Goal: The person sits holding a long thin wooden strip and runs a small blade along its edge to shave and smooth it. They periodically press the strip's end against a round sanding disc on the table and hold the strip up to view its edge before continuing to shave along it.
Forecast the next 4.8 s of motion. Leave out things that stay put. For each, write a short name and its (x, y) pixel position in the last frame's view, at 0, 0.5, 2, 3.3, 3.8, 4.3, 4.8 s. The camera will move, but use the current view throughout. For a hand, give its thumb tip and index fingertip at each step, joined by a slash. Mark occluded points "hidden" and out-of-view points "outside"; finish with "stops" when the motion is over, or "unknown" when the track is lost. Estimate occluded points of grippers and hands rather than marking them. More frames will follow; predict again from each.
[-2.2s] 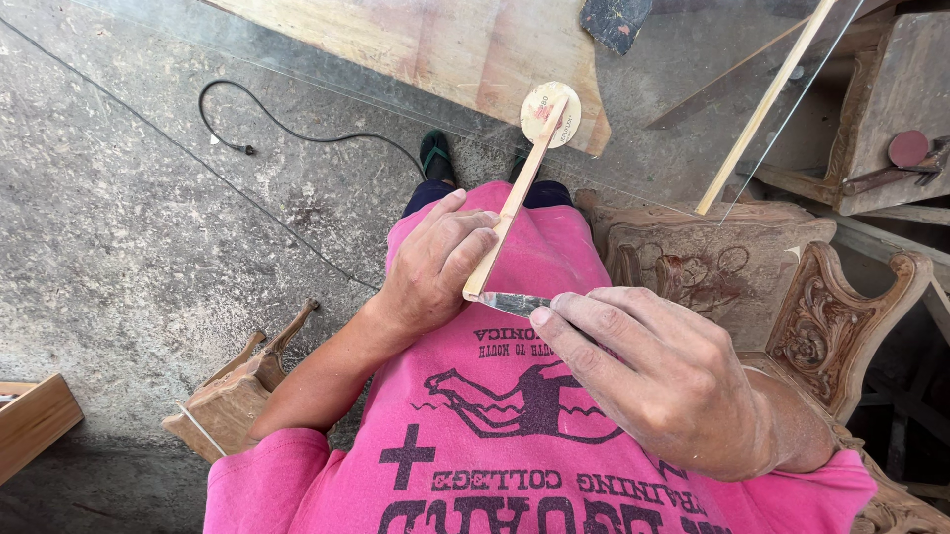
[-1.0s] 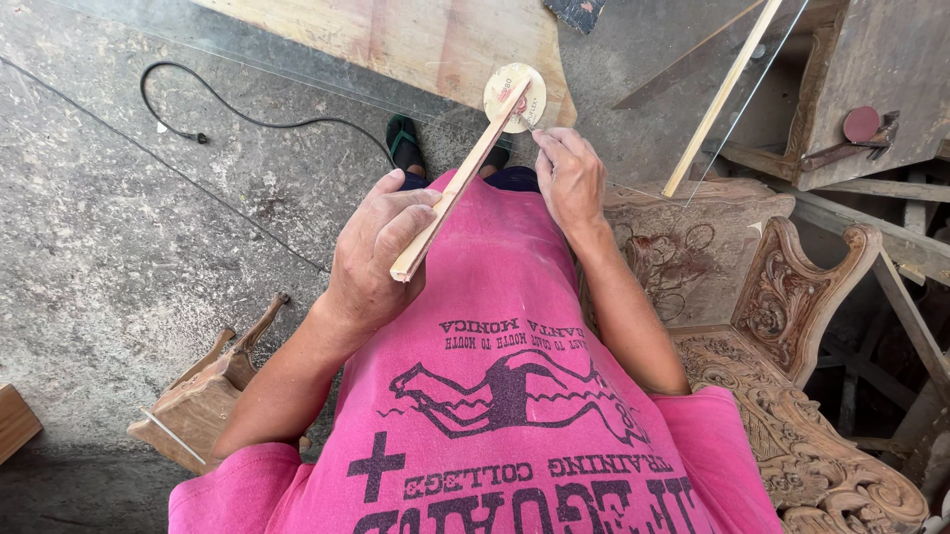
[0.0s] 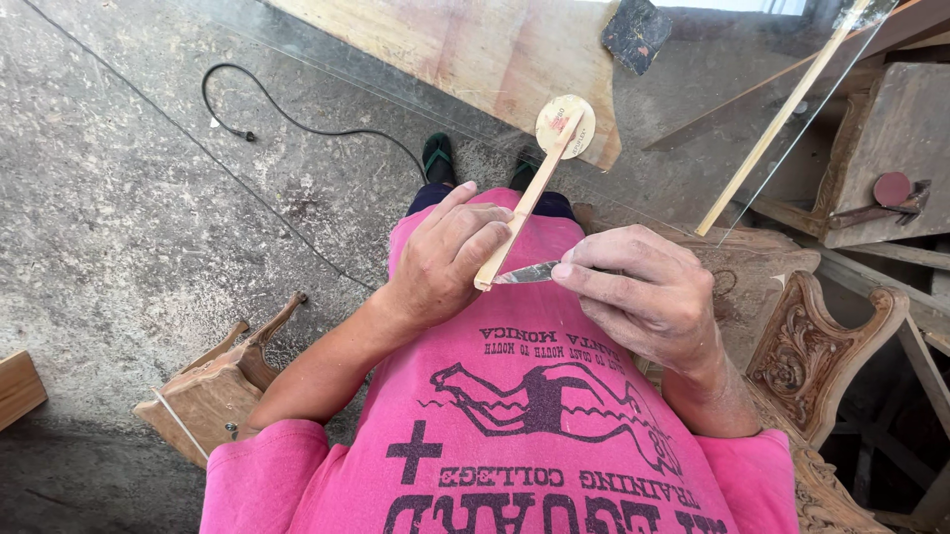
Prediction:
long thin wooden strip with pink-filled edge: (528, 200) (529, 200) (513, 182) (507, 167) (492, 201) (505, 205) (526, 192)
small knife blade with dark grip: (540, 271) (546, 275) (615, 251) (759, 202) (613, 190) (606, 196) (565, 233)
left hand: (507, 256)/(504, 229) (508, 255)/(505, 227) (478, 217)/(481, 205) (464, 179)/(454, 163) (484, 206)/(468, 203) (494, 212)/(478, 209) (504, 205)/(493, 202)
right hand: (573, 291)/(560, 270) (583, 301)/(571, 275) (626, 255)/(634, 245) (732, 208)/(782, 164) (609, 210)/(630, 176) (600, 214)/(620, 178) (566, 247)/(580, 212)

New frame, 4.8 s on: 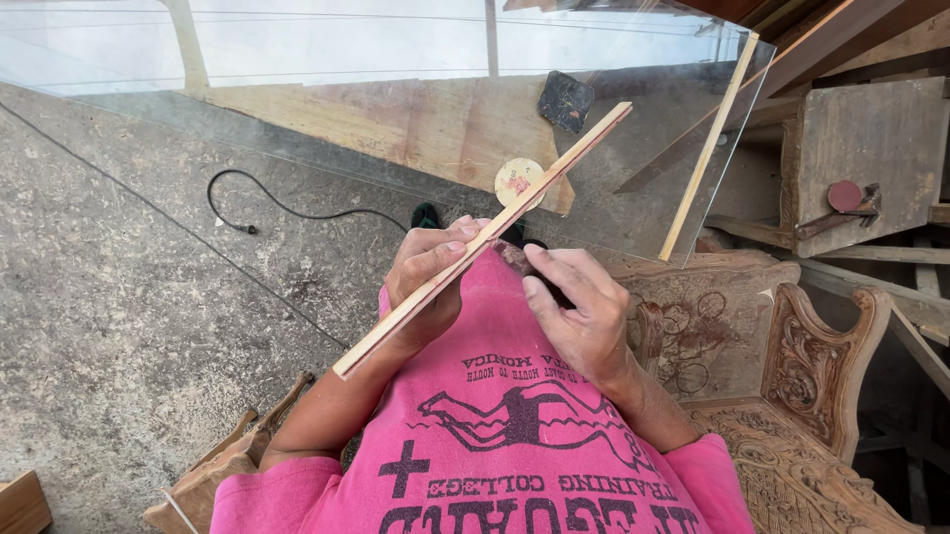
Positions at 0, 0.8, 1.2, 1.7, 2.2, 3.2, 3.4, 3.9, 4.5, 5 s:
long thin wooden strip with pink-filled edge: (484, 237) (507, 212) (477, 212) (431, 206) (419, 239) (520, 219) (529, 213) (422, 169) (334, 137) (394, 239)
small knife blade with dark grip: (527, 268) (500, 288) (485, 307) (678, 199) (652, 191) (705, 287) (680, 311) (484, 270) (557, 238) (571, 255)
left hand: (469, 251)/(455, 249) (502, 239)/(484, 224) (467, 228)/(449, 222) (393, 229)/(375, 215) (395, 252)/(371, 246) (425, 195)/(438, 189) (435, 183)/(449, 189) (421, 140)/(402, 143) (347, 136)/(334, 118) (438, 220)/(432, 210)
right hand: (531, 281)/(536, 249) (510, 299)/(508, 268) (495, 319)/(497, 292) (670, 206)/(692, 182) (645, 201)/(660, 179) (677, 280)/(692, 253) (636, 283)/(658, 281) (451, 258)/(492, 247) (533, 241)/(561, 222) (568, 259)/(583, 234)

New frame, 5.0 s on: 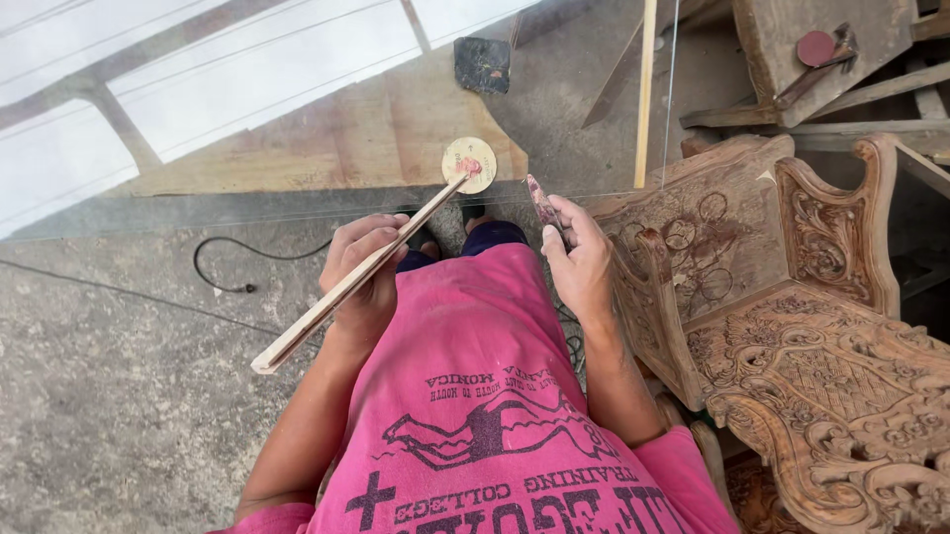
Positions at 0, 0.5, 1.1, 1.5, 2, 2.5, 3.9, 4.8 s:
long thin wooden strip with pink-filled edge: (364, 271) (418, 283) (375, 294) (372, 296) (369, 295) (370, 299) (381, 304) (375, 305)
small knife blade with dark grip: (549, 217) (527, 179) (510, 183) (514, 194) (506, 196) (501, 195) (498, 187) (496, 196)
left hand: (401, 236)/(389, 230) (439, 242)/(427, 233) (404, 249)/(388, 243) (401, 246)/(385, 245) (397, 244)/(381, 247) (398, 249)/(383, 249) (408, 254)/(395, 255) (406, 254)/(389, 254)
right hand: (548, 222)/(554, 191) (533, 183)/(524, 163) (525, 193)/(510, 176) (531, 197)/(518, 186) (523, 198)/(507, 188) (520, 197)/(504, 188) (524, 192)/(508, 182) (522, 203)/(504, 194)

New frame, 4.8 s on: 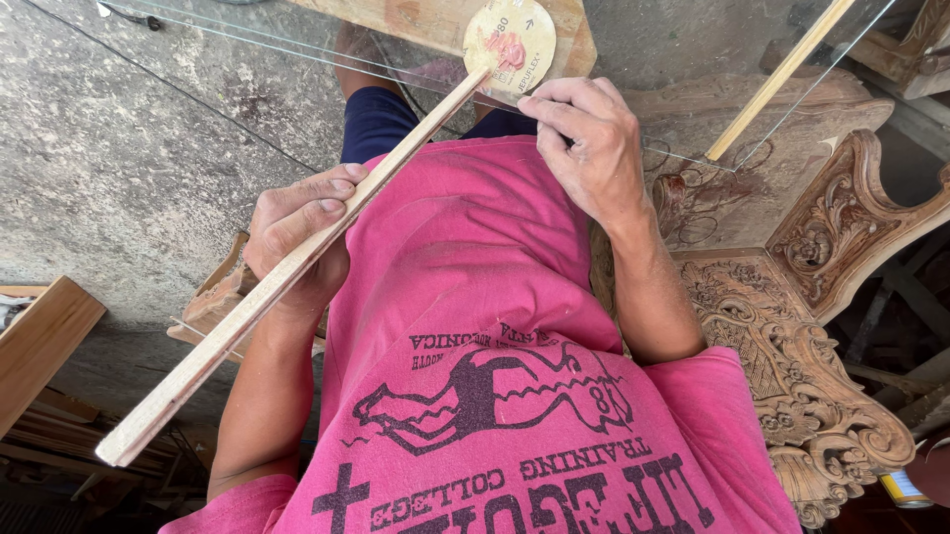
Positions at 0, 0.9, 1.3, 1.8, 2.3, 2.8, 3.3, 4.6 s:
long thin wooden strip with pink-filled edge: (298, 263) (330, 276) (282, 247) (287, 252) (287, 249) (318, 261) (337, 270) (377, 280)
small knife blade with dark grip: (517, 99) (515, 104) (508, 114) (494, 126) (504, 137) (505, 120) (522, 107) (516, 119)
left hand: (361, 186)/(332, 191) (382, 200)/(360, 203) (345, 176)/(314, 170) (356, 178)/(321, 170) (352, 168)/(316, 165) (374, 190)/(342, 195) (383, 198)/(359, 203) (406, 238)/(391, 222)
right hand: (547, 122)/(528, 102) (550, 126)/(531, 105) (511, 123)/(504, 95) (495, 154)/(490, 119) (504, 135)/(498, 108) (512, 132)/(509, 106) (546, 125)/(536, 99) (540, 160)/(520, 120)

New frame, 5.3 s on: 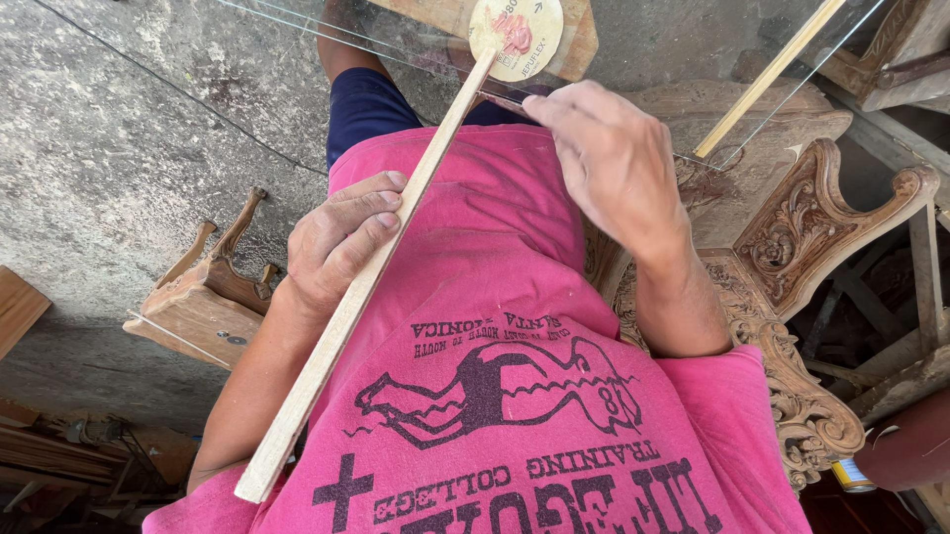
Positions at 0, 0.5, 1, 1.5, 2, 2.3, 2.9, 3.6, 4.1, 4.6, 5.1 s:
long thin wooden strip with pink-filled edge: (371, 271) (345, 262) (334, 265) (348, 265) (354, 263) (338, 262) (332, 250) (358, 263) (362, 263) (374, 265) (364, 266)
small knife blade with dark grip: (515, 93) (557, 88) (556, 80) (552, 88) (542, 104) (535, 101) (530, 70) (519, 86) (521, 75) (512, 101) (519, 103)
round sanding disc with pink putty: (517, 30) (517, 30) (515, 34) (518, 44) (516, 55) (512, 36) (503, 14) stops
left hand: (399, 224)/(390, 207) (393, 191)/(374, 193) (384, 187)/(357, 195) (390, 191)/(369, 197) (391, 194)/(373, 195) (381, 177)/(354, 185) (381, 173)/(357, 178) (398, 200)/(378, 193) (402, 197)/(384, 193) (406, 221)/(387, 205) (401, 207)/(384, 201)
right hand: (554, 130)/(534, 107) (573, 109)/(565, 82) (572, 105)/(567, 85) (572, 107)/(559, 86) (562, 115)/(554, 100) (544, 104)/(542, 88) (541, 72)/(538, 53) (550, 102)/(539, 87) (547, 98)/(534, 77) (540, 132)/(526, 102) (556, 127)/(542, 110)

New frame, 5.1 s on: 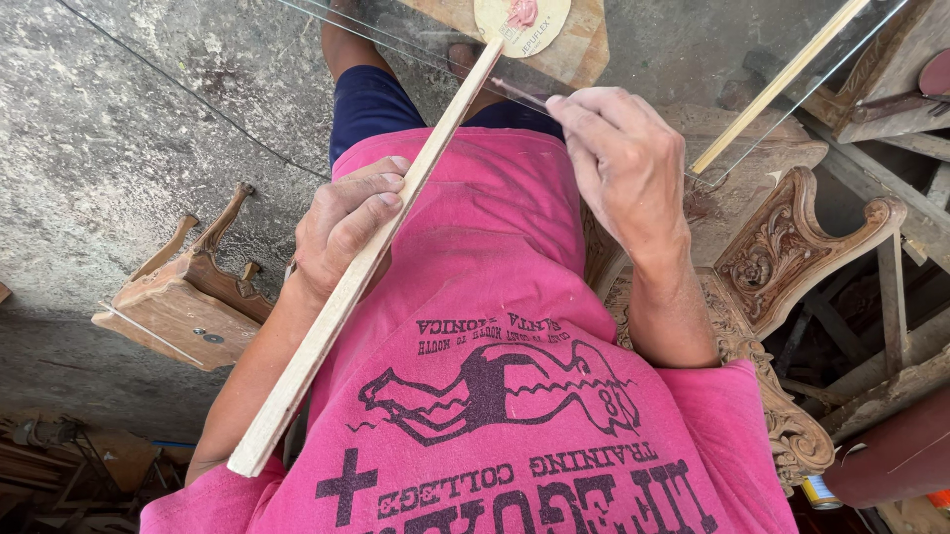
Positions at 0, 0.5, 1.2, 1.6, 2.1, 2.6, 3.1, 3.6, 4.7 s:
long thin wooden strip with pink-filled edge: (371, 252) (385, 251) (332, 233) (308, 223) (323, 227) (383, 254) (395, 253) (397, 256) (338, 232)
small knife blade with dark grip: (531, 101) (532, 84) (521, 96) (495, 111) (505, 113) (521, 116) (524, 123) (535, 98) (559, 53)
left hand: (410, 196)/(397, 185) (417, 208)/(403, 188) (393, 167)/(370, 166) (377, 155)/(349, 149) (387, 160)/(361, 157) (413, 208)/(402, 189) (424, 213)/(412, 190) (423, 218)/(414, 192) (390, 166)/(368, 167)
right hand: (566, 127)/(555, 109) (565, 107)/(550, 92) (547, 120)/(535, 98) (505, 141)/(505, 111) (528, 148)/(519, 121) (550, 149)/(536, 118) (561, 152)/(545, 129) (566, 126)/(554, 107) (576, 79)/(569, 55)

